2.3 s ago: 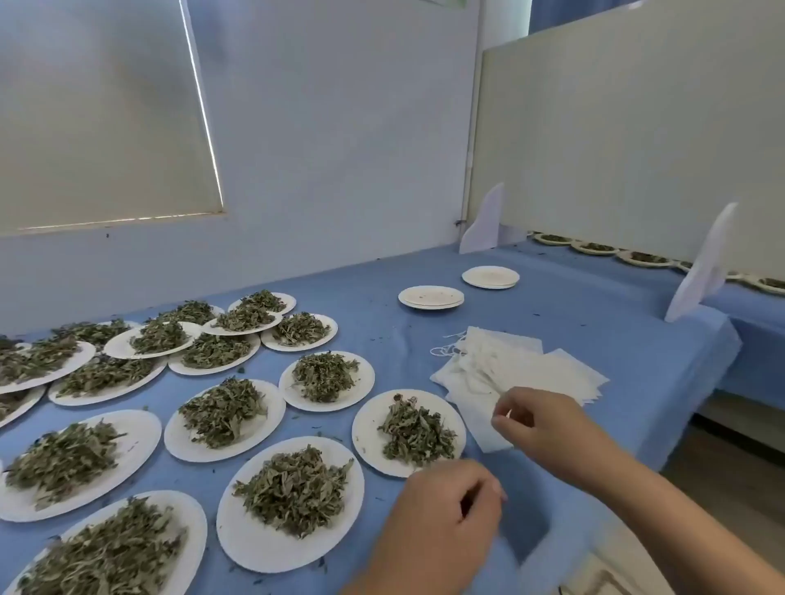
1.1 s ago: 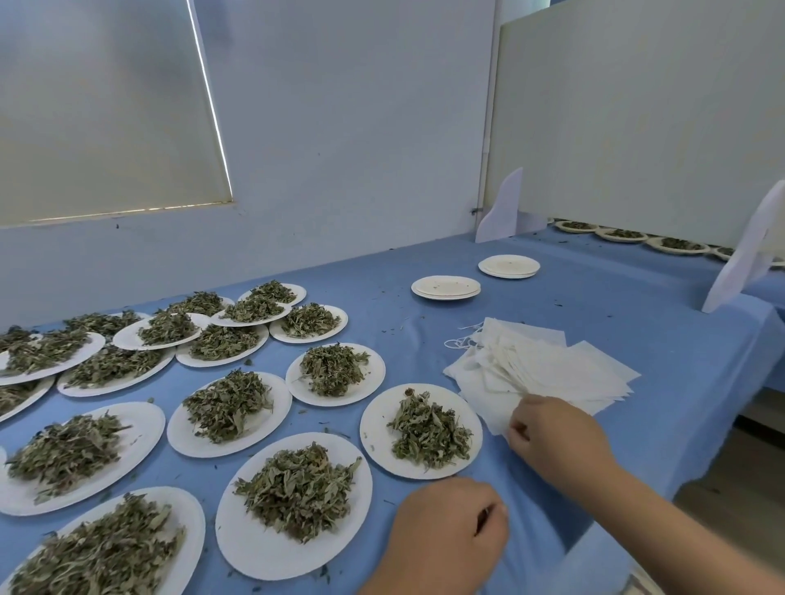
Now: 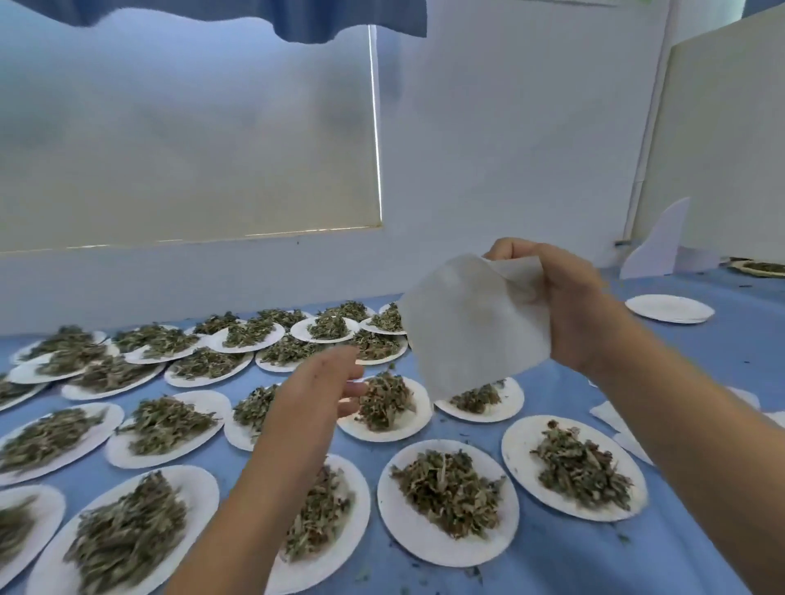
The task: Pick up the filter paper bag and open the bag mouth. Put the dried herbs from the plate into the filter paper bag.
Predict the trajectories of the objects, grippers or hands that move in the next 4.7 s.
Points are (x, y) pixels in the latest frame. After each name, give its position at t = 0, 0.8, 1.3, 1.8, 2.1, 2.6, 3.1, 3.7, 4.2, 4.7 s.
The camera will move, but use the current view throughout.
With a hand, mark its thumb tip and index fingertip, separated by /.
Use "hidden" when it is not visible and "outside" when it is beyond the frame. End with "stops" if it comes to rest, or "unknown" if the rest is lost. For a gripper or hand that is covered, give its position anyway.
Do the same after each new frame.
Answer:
white filter paper bag: (476, 321) (204, 380) (190, 393) (215, 405) (239, 420) (294, 455) (295, 471) (289, 461) (288, 466) (293, 471)
white paper plate: (313, 521) (313, 521) (312, 536) outside stops
dried green herbs: (314, 509) (314, 509) (311, 519) (313, 579) (308, 582) (308, 582) (308, 582) (308, 582) (308, 582) (318, 560)
left hand: (352, 346)/(363, 355) (183, 393)/(189, 405) (160, 403)/(172, 408) (170, 404)/(191, 406) (217, 417)/(234, 436) (289, 469)/(273, 489) (280, 458)/(275, 472) (257, 458)/(278, 450) (261, 457)/(270, 471) (269, 454)/(266, 479)
right hand: (508, 263)/(511, 285) (340, 450)/(361, 456) (342, 473)/(352, 474) (339, 503)/(343, 499) (285, 430)/(285, 378) (317, 440)/(309, 394) (314, 468)/(296, 414) (299, 467)/(305, 435) (301, 536)/(282, 501) (303, 544)/(293, 532)

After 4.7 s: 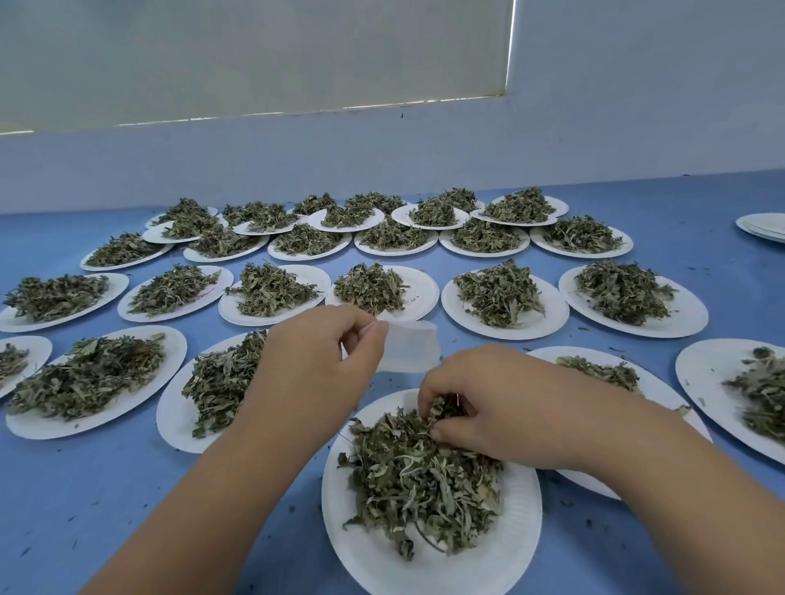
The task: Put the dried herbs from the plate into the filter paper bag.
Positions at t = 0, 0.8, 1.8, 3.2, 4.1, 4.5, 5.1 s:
white filter paper bag: (408, 346) (411, 350) (415, 365) (400, 344) (411, 348) (419, 356) (420, 358)
dried green herbs: (435, 448) (441, 351) (429, 374) (401, 347) (423, 479) (423, 479) (467, 447)
left hand: (380, 322)/(376, 349) (398, 339)/(410, 345) (408, 342)/(426, 354) (384, 316)/(401, 323) (386, 321)/(405, 329) (391, 328)/(411, 337) (392, 329)/(410, 344)
right hand: (416, 427)/(404, 412) (428, 348)/(420, 352) (418, 353)/(406, 360) (411, 378)/(400, 350) (461, 518)/(434, 432) (451, 499)/(413, 450) (461, 460)/(435, 438)

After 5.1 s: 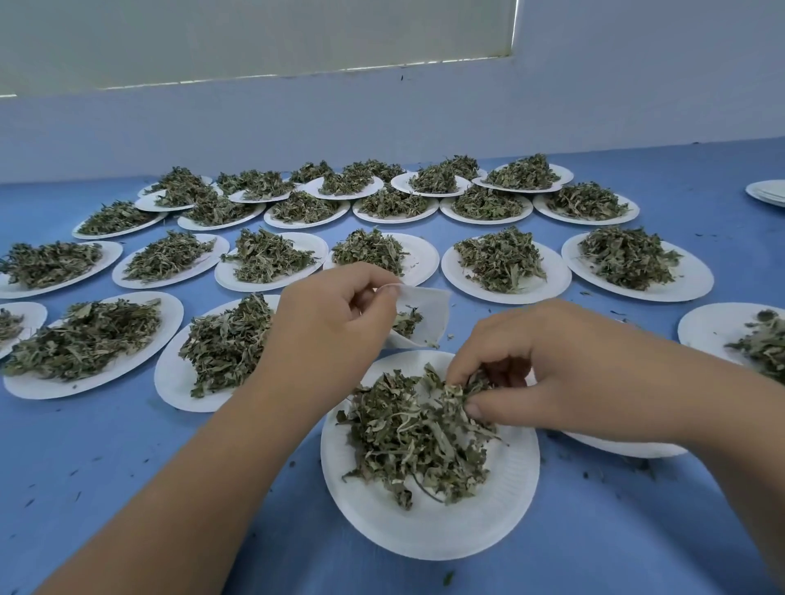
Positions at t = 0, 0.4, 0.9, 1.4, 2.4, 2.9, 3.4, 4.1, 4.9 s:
white filter paper bag: (420, 317) (419, 327) (428, 328) (436, 334) (434, 332) (438, 345) (428, 324) stops
dried green herbs: (466, 399) (455, 322) (441, 338) (444, 351) (435, 338) (406, 444) (406, 444) (406, 444) (432, 443)
left hand: (391, 287)/(409, 301) (399, 292)/(410, 306) (415, 301)/(428, 303) (422, 308)/(438, 313) (419, 303)/(442, 311) (423, 303)/(446, 306) (408, 291)/(433, 289) (401, 286)/(423, 291) (397, 284)/(422, 290)
right hand: (460, 412)/(434, 392) (454, 335)/(434, 316) (434, 344)/(436, 314) (440, 331)/(435, 329) (433, 326)/(436, 332) (409, 380)/(402, 364) (438, 355)/(428, 349) (443, 486)/(385, 442) (435, 453)/(401, 451)

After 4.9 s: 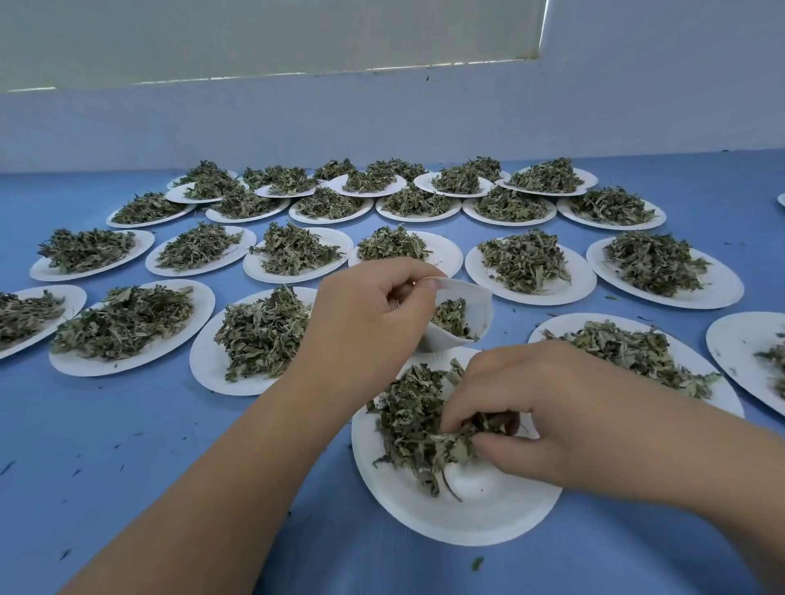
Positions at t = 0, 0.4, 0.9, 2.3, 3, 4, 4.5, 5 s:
white filter paper bag: (457, 314) (461, 305) (465, 319) (463, 320) (498, 336) (465, 312) (465, 312) (456, 302)
dried green herbs: (472, 429) (489, 378) (494, 321) (465, 317) (444, 428) (490, 402) (484, 400) (495, 398)
left hand: (430, 279)/(455, 286) (422, 270)/(445, 267) (448, 288)/(466, 285) (445, 294)/(471, 291) (475, 308)/(505, 303) (433, 275)/(458, 275) (433, 275)/(458, 273) (424, 262)/(443, 259)
right hand: (466, 443)/(434, 439) (512, 384)/(470, 371) (497, 340)/(473, 310) (476, 335)/(453, 327) (467, 319)/(489, 310) (458, 435)/(448, 391) (442, 422)/(448, 395) (467, 399)/(455, 403)

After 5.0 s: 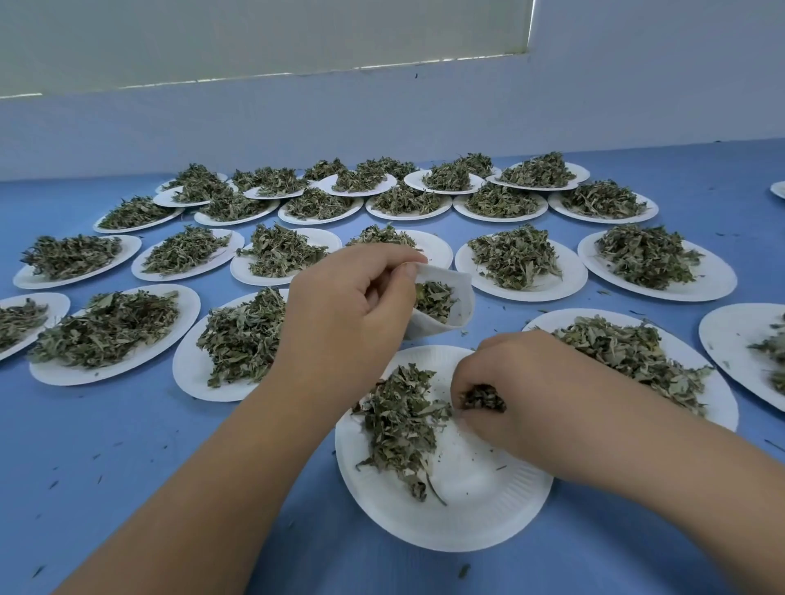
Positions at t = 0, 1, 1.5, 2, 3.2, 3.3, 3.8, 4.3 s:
white filter paper bag: (439, 301) (422, 311) (424, 306) (431, 300) hidden hidden (427, 309) (395, 281)
dried green herbs: (482, 397) (438, 279) (421, 297) (427, 293) hidden hidden (387, 422) (387, 422)
right hand: (453, 399)/(442, 404) (402, 293)/(396, 277) (420, 291)/(427, 288) (443, 322)/(443, 320) unknown

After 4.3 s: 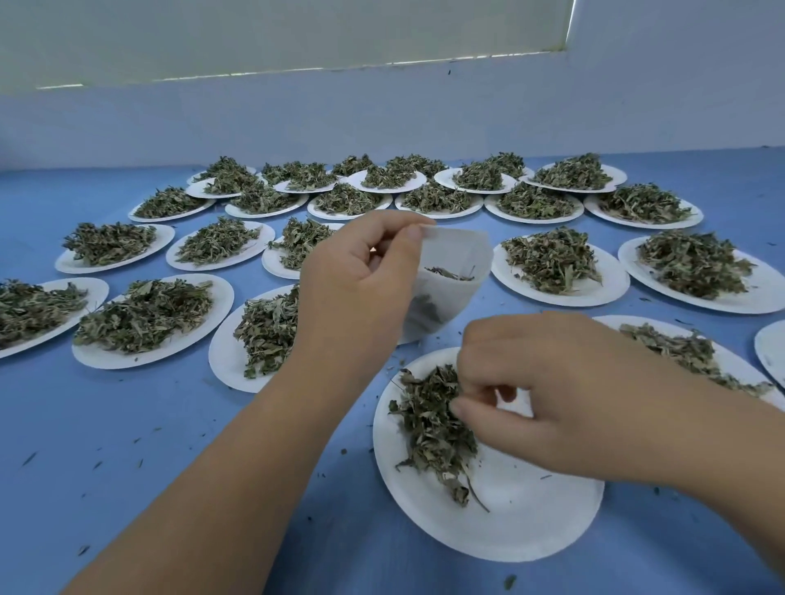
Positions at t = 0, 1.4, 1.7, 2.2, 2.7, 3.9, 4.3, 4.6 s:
white filter paper bag: (443, 280) (450, 287) (454, 298) (458, 282) (481, 309) (484, 329) (473, 304) (473, 299)
dried green herbs: (434, 423) (458, 430) (476, 401) (537, 371) (518, 320) (496, 324) (475, 304) (478, 296)
left hand: (409, 228)/(439, 229) (441, 224)/(472, 228) (434, 243)/(458, 246) (421, 231)/(440, 227) (460, 270)/(480, 264) (469, 287)/(503, 295) (448, 262)/(479, 262) (447, 258)/(474, 259)
right hand: (452, 400)/(494, 415) (445, 428)/(417, 429) (462, 416)/(432, 416) (507, 385)/(474, 359) (513, 329)/(486, 322) (475, 325)/(482, 307) (475, 305)/(503, 250) (480, 330)/(488, 271)

